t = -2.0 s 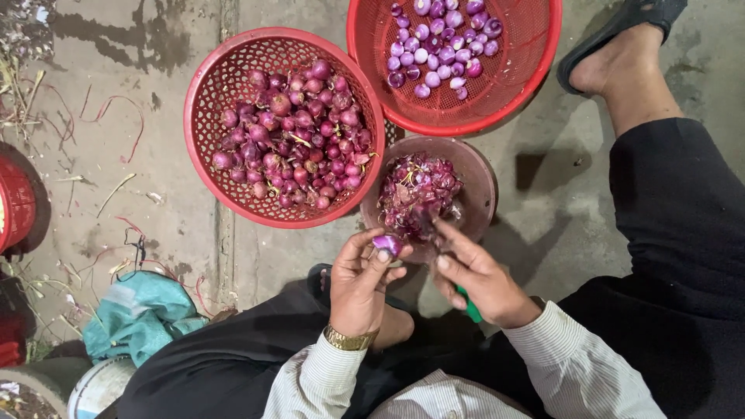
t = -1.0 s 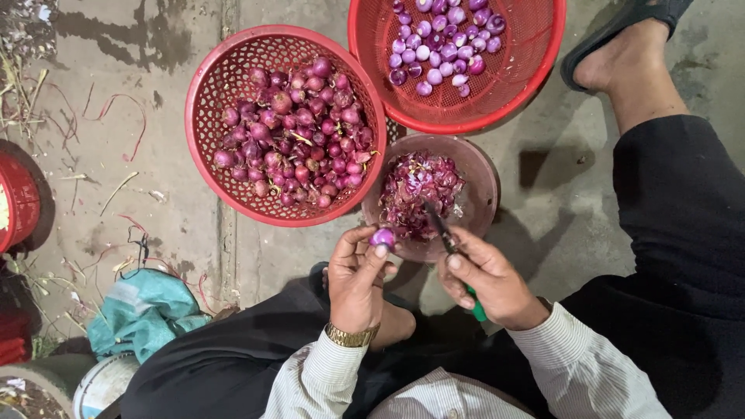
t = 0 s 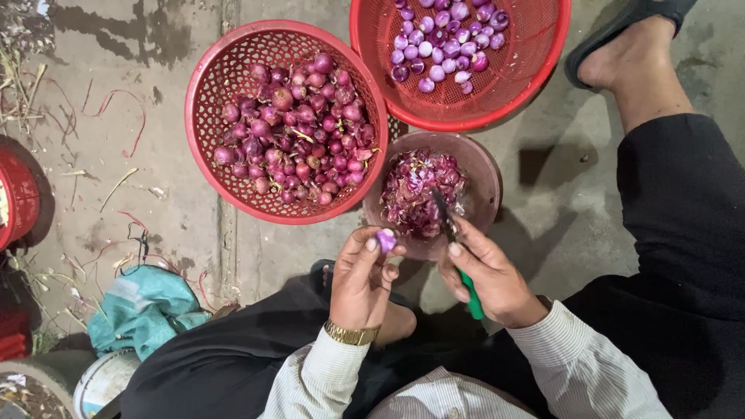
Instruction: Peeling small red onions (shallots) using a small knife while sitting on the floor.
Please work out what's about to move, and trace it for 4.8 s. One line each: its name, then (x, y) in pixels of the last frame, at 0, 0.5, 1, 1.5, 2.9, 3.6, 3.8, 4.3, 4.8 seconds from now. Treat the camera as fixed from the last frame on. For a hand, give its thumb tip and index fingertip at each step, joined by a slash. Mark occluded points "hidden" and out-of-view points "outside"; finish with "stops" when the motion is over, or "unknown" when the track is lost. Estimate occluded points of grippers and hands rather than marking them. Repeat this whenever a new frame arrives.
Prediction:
small green-handled knife: (455, 247) (460, 228) (433, 232) (445, 255) (429, 275) (445, 268) (450, 269) (427, 267) (445, 276)
small purple shallot: (385, 240) (433, 90) stops
left hand: (374, 242)/(377, 228) (332, 163)/(311, 149) (297, 204)/(280, 185) (316, 187)/(316, 172) (410, 273)/(389, 249) (411, 267)/(396, 232) (401, 262)/(386, 244) (410, 264)/(391, 243) (419, 271)/(404, 255)
right hand: (453, 246)/(446, 208) (436, 234)/(441, 249) (434, 249)/(432, 213) (432, 249)/(420, 217) (430, 290)/(411, 249) (436, 261)/(423, 233) (440, 256)/(431, 228) (431, 287)/(415, 244) (431, 266)/(418, 241)

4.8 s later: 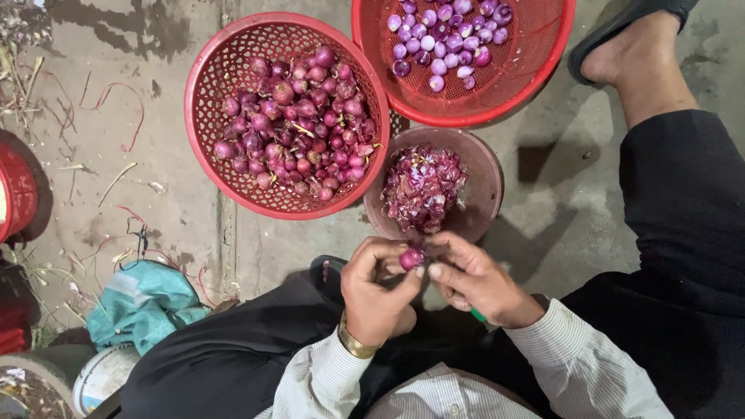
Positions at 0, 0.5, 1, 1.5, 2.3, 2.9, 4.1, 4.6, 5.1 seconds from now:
small green-handled knife: (447, 274) (447, 254) (435, 264) (439, 264) (443, 269) (445, 259) (443, 266) (459, 242) (477, 223)
small purple shallot: (411, 258) (398, 239) (402, 244) (401, 246) (404, 248) (407, 248) (406, 251) (403, 235) hidden
left hand: (422, 268)/(406, 252) (388, 250)/(391, 224) (397, 253)/(394, 234) (402, 258)/(391, 243) (406, 264)/(397, 239) (406, 261)/(402, 236) (411, 261)/(401, 237) (392, 242)/(400, 217) (274, 156)/(265, 152)
right hand: (434, 263)/(420, 239) (445, 255)/(430, 218) (436, 286)/(418, 232) (437, 272)/(421, 239) (443, 279)/(426, 236) (443, 261)/(428, 230) (444, 273)/(424, 240) (456, 234)/(444, 201) (452, 218)/(456, 236)

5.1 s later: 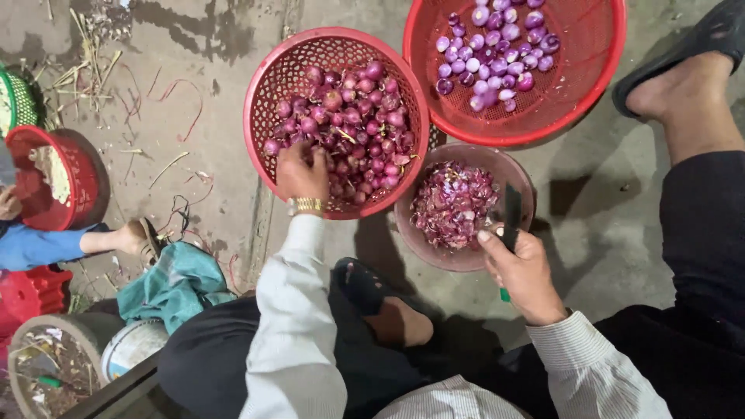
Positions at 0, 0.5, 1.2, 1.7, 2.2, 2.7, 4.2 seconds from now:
small green-handled knife: (510, 236) (480, 260) (470, 270) (463, 274) (465, 271) (481, 257) (474, 276)
small purple shallot: hidden hidden (424, 255) (427, 260) (441, 261) (423, 243) (444, 253)
left hand: (318, 152)/(310, 148) (343, 160)/(326, 149) (434, 269)/(422, 243) (449, 271)/(429, 252) (456, 271)/(439, 260) (416, 239)/(420, 217) (450, 265)/(440, 246)
right hand: (485, 228)/(488, 246) (463, 254)/(467, 214) (476, 280)/(463, 242) (463, 290)/(450, 245) (462, 274)/(449, 244) (475, 256)/(473, 213) (472, 270)/(462, 250)

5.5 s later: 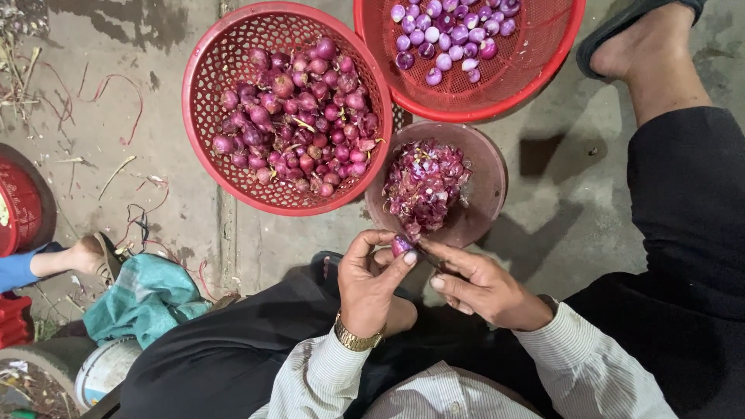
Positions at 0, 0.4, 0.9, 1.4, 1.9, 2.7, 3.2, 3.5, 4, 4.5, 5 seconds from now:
small green-handled knife: (438, 264) (438, 264) (442, 268) (446, 260) (451, 254) (453, 243) (462, 229) (475, 223) (454, 235) (447, 241) (439, 264)
small purple shallot: (402, 246) (402, 245) (405, 245) (411, 249) (411, 239) (406, 242) (408, 210) (450, 97) (475, 76) stops
small purple shallot: hidden hidden hidden hidden hidden hidden hidden hidden hidden (295, 155) (401, 243)
left hand: (412, 256)/(395, 234) (412, 258)/(395, 237) (412, 256)/(397, 235) (410, 258)/(406, 235) (407, 255)/(404, 221) (397, 251)/(395, 216) (393, 207)/(399, 199) (337, 157)/(320, 145) (331, 165)/(324, 154) (301, 150)/(293, 141) (407, 255)/(398, 231)
right hand: (439, 280)/(421, 240) (438, 284)/(422, 239) (439, 282)/(423, 233) (445, 266)/(431, 233) (450, 256)/(436, 210) (455, 244)/(441, 217) (461, 217)/(449, 198) (461, 208)/(460, 225) (447, 246)/(434, 204) (440, 244)/(434, 204) (444, 266)/(424, 231)

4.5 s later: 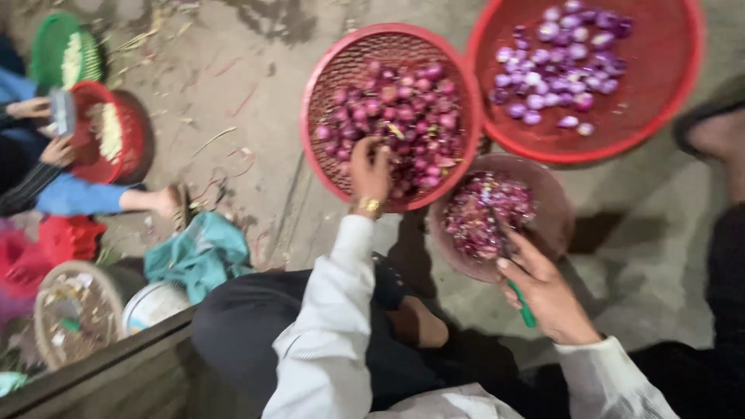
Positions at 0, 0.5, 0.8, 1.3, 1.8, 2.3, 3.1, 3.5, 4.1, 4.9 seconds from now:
small green-handled knife: (509, 263) (500, 280) (496, 279) (492, 279) (496, 281) (512, 282) (500, 284) (499, 285) (508, 282) (513, 280)
small purple shallot: (380, 152) (468, 251) (460, 253) (468, 259) (462, 256) (476, 251) (468, 255) (470, 259) (468, 251) (483, 253)
left hand: (386, 149)/(381, 140) (472, 263)/(465, 240) (470, 265)/(462, 242) (478, 273)/(472, 257) (477, 271)/(463, 248) (484, 267)/(481, 237) (484, 270)/(468, 249) (487, 268)/(473, 254) (461, 253)/(464, 238) (480, 260)/(479, 236)
right hand: (502, 264)/(502, 225) (505, 283)/(492, 245) (498, 296)/(488, 249) (495, 298)/(480, 255) (495, 300)/(484, 254) (505, 271)/(498, 242) (498, 298)/(490, 252) (498, 301)/(490, 256) (513, 286)/(500, 245) (515, 289)/(514, 241)

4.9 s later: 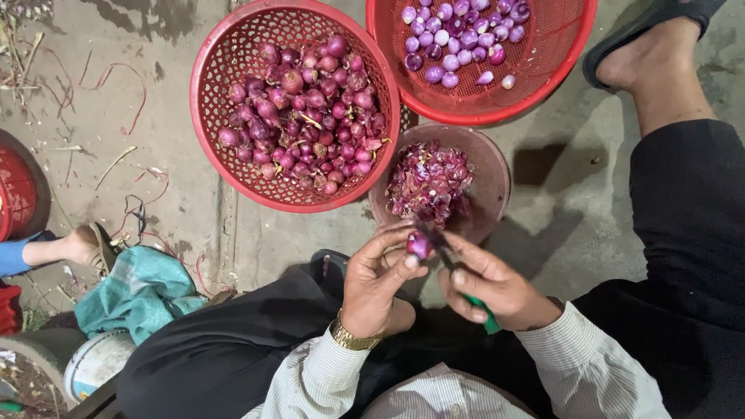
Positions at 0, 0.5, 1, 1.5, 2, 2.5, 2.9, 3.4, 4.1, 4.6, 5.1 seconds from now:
small green-handled knife: (453, 267) (450, 273) (450, 265) (449, 265) (448, 267) (443, 272) (450, 266) (468, 240) (472, 229) (444, 236) (440, 261)
small purple shallot: (418, 244) (416, 247) (417, 245) (418, 251) (413, 247) (415, 245) (416, 245) (402, 237) hidden hidden hidden
small purple shallot: hidden hidden hidden hidden hidden hidden hidden hidden hidden (325, 162) (397, 243)
left hand: (416, 253)/(412, 227) (416, 257)/(407, 237) (412, 255)/(407, 234) (421, 264)/(411, 236) (411, 255)/(407, 230) (418, 260)/(409, 233) (411, 255)/(406, 232) (401, 246)/(396, 218) (298, 164)/(286, 162) (342, 164)/(336, 157) (400, 254)/(390, 232)
right hand: (457, 274)/(446, 226) (452, 278)/(439, 231) (457, 270)/(447, 227) (453, 273)/(441, 233) (448, 270)/(435, 236) (444, 284)/(433, 230) (450, 266)/(437, 232) (466, 238)/(456, 207) (443, 231)/(446, 220) (444, 238)/(434, 208) (449, 272)/(433, 235)

